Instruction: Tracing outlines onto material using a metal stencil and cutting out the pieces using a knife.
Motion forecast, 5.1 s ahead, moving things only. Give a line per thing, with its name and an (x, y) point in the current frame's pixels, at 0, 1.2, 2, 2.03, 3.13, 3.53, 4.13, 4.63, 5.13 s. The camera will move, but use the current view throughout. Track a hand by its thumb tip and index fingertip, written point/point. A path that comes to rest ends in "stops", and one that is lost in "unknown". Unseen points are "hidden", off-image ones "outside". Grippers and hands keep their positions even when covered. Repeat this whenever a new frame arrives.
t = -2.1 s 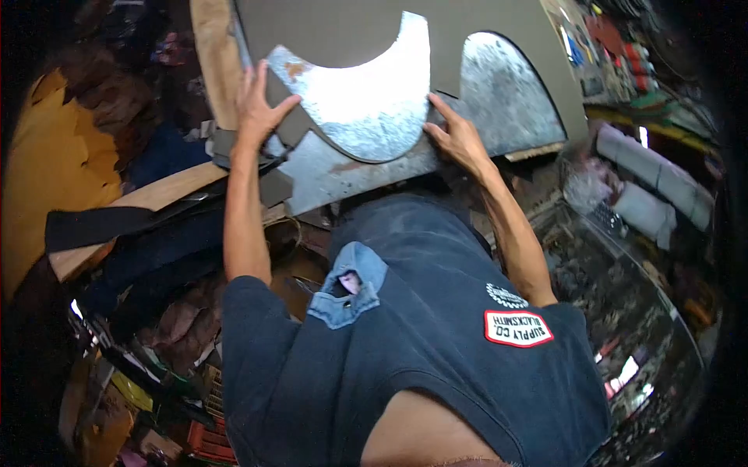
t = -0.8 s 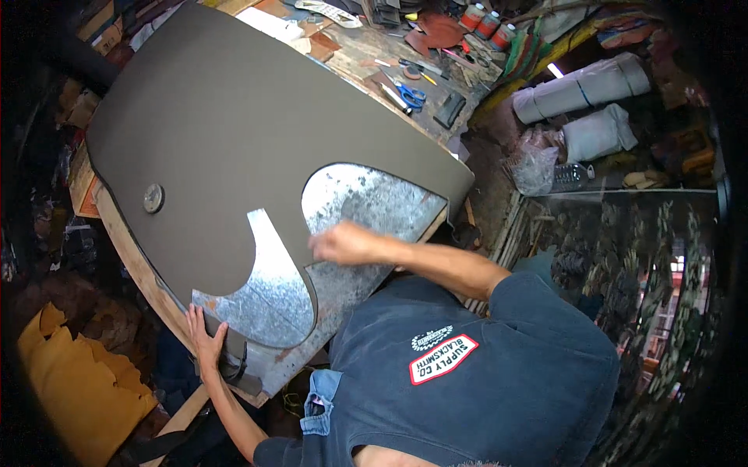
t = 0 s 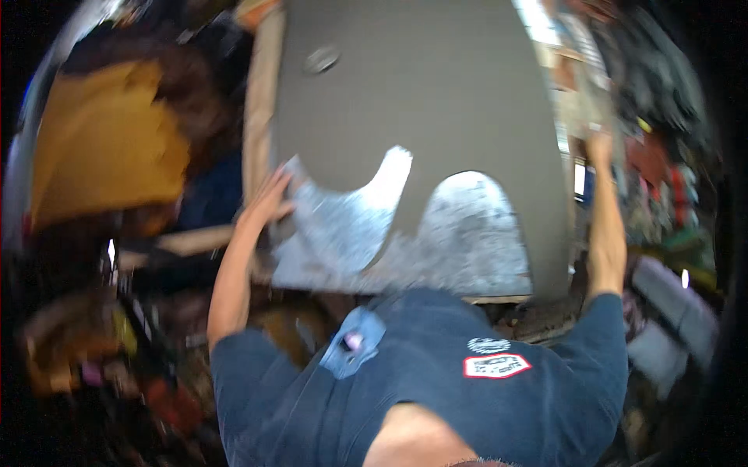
short white marking pencil: (595, 127) (279, 172) (299, 211) (302, 215) (311, 164) (278, 169) (288, 160) (289, 163) (351, 190)
left hand: (291, 207)/(289, 173) (301, 132)/(303, 142) (312, 177)/(308, 167) (311, 184)/(309, 172) (308, 203)/(300, 189) (310, 210)/(296, 185) (310, 212)/(297, 183) (316, 210)/(291, 175) (311, 213)/(289, 179)
right hand: (584, 128)/(592, 125) (281, 174)/(285, 166) (300, 213)/(303, 209) (301, 217)/(305, 213) (313, 164)/(313, 159) (277, 163)/(278, 158) (288, 153)/(289, 149) (292, 163)/(292, 160) (356, 187)/(354, 185)

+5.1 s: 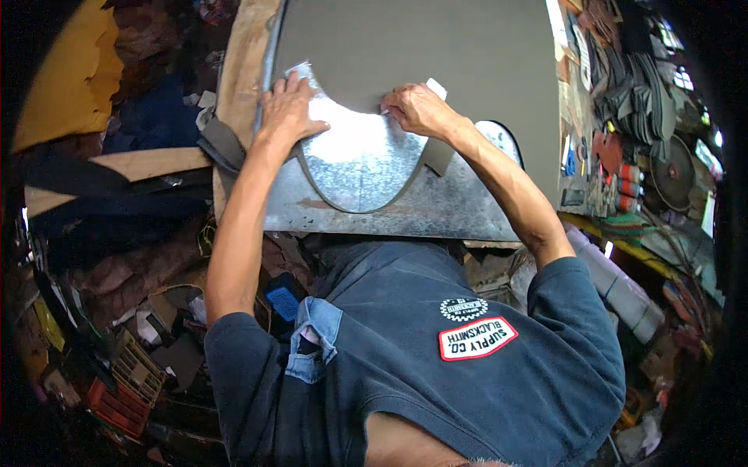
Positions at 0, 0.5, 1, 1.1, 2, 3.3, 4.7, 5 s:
short white marking pencil: (386, 112) (423, 80) (432, 73) (432, 73) (453, 96) (346, 242) hidden hidden
left hand: (322, 128)/(305, 82) (315, 130)/(297, 81) (395, 139)/(411, 106) (402, 138)/(418, 106) (394, 161)/(423, 106) (404, 183)/(414, 168) outside outside
right hand: (394, 110)/(390, 108) (430, 74)/(428, 74) (443, 71)/(438, 64) (440, 72)/(435, 66) (459, 101)/(459, 93) (344, 245)/(345, 238) (411, 304)/(408, 308) (404, 308)/(401, 311)

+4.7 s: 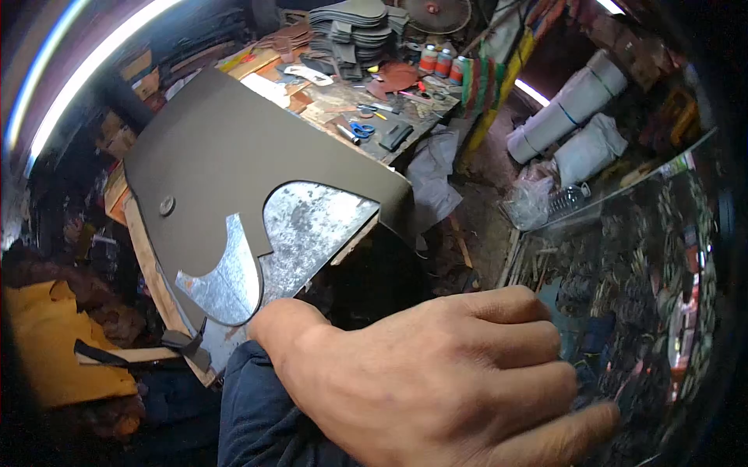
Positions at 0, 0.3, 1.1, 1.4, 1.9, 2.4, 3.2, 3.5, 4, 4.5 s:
U-shaped metal stencil: (230, 290) (230, 290) (230, 290) (230, 290) (230, 290) (231, 281) (226, 281) (265, 194) (245, 210) (187, 237)
short white marking pencil: hidden hidden hidden (368, 270) (271, 253) hidden hidden (318, 192) (285, 242) (327, 169)
left hand: (554, 418)/(612, 412) (511, 414)/(552, 363) (171, 252)/(178, 248) (218, 290)/(209, 284) (211, 290)/(200, 289) (205, 286)/(207, 285) (200, 292)/(202, 289) (238, 282)/(229, 276) (251, 243)/(247, 240) (181, 276)/(183, 272)
right hand: (449, 344)/(450, 349) (448, 352)/(448, 356) (439, 291)/(434, 296) (371, 266)/(369, 269) (272, 252)/(277, 252) (273, 250)/(276, 252) (264, 251)/(266, 257) (307, 181)/(312, 183) (289, 237)/(288, 243) (312, 156)/(305, 165)

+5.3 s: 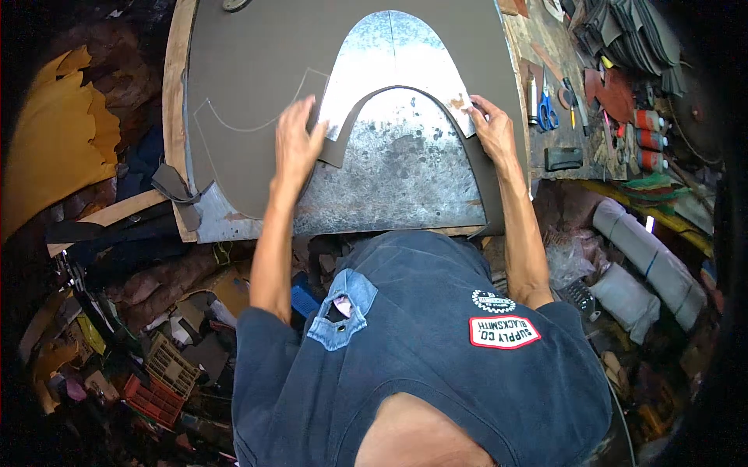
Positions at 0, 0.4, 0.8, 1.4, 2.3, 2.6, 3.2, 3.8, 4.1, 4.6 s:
short white marking pencil: hidden hidden hidden hidden hidden hidden (349, 138) (325, 131) (359, 147) (347, 137)
left hand: (327, 118)/(310, 96) (333, 154)/(317, 135) (331, 156)/(315, 136) (331, 156)/(314, 136) (340, 155)/(322, 133) (332, 154)/(316, 133) (330, 111)/(337, 94) (334, 115)/(342, 89) (330, 115)/(341, 90) (337, 124)/(345, 101)
right hand: (471, 108)/(472, 97) (471, 109)/(477, 96) (464, 140)/(478, 117) (464, 139)/(479, 115) (475, 138)/(487, 116) (477, 132)/(486, 114) (352, 139)/(352, 138) (333, 131)/(330, 125) (364, 144)/(359, 139) (354, 133)/(351, 129)

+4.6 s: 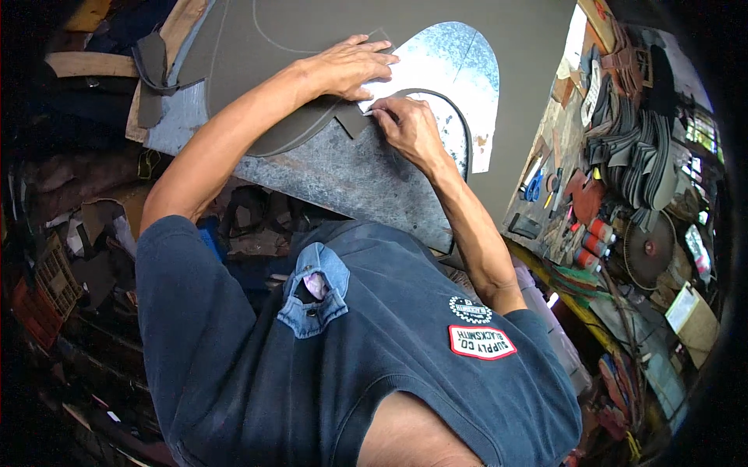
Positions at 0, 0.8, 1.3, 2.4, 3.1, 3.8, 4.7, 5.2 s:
short white marking pencil: (370, 112) (456, 59) (396, 46) (496, 66) (480, 180) (496, 160) (469, 135) (466, 125)
left hand: (364, 94)/(384, 77) (415, 100)/(405, 76) (438, 112)/(418, 71) (439, 117)/(428, 73) (437, 110)/(427, 64) (432, 101)/(424, 62) (429, 96)/(428, 61) (428, 95)/(428, 60)
right hand: (381, 113)/(378, 107) (459, 62)/(456, 55) (403, 43)/(400, 38) (500, 68)/(497, 65) (485, 184)/(485, 179) (501, 163)/(499, 155) (477, 137)/(473, 133) (474, 129)/(471, 124)

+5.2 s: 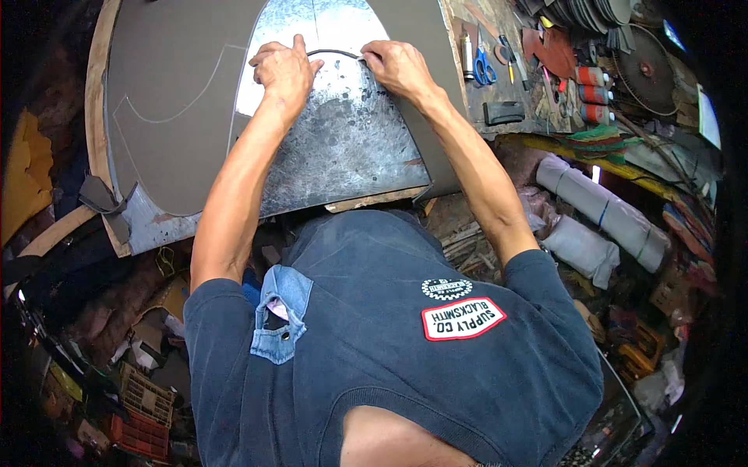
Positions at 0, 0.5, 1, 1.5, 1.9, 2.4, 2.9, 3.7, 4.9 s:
U-shaped metal stencil: (318, 19) (318, 19) (318, 19) (318, 19) (318, 19) (318, 19) (313, 10) (307, 9) (319, 0)
short white marking pencil: (362, 57) (405, 113) (397, 85) (373, 61) (382, 66) (425, 122) (396, 75) hidden hidden
left hand: (317, 58)/(294, 32) (316, 59)/(293, 32) (301, 69)/(288, 47) (372, 52)/(356, 19) (372, 52)/(358, 19) (354, 60)/(349, 29) (349, 63)/(349, 40) (281, 110)/(268, 75) (293, 72)/(287, 50)
right hand: (371, 55)/(368, 53) (415, 113)/(409, 106) (396, 87)/(394, 85) (379, 61)/(380, 58) (386, 69)/(386, 66) (434, 118)/(428, 117) (391, 77)/(402, 69) (394, 76)/(420, 78) (366, 70)/(382, 53)

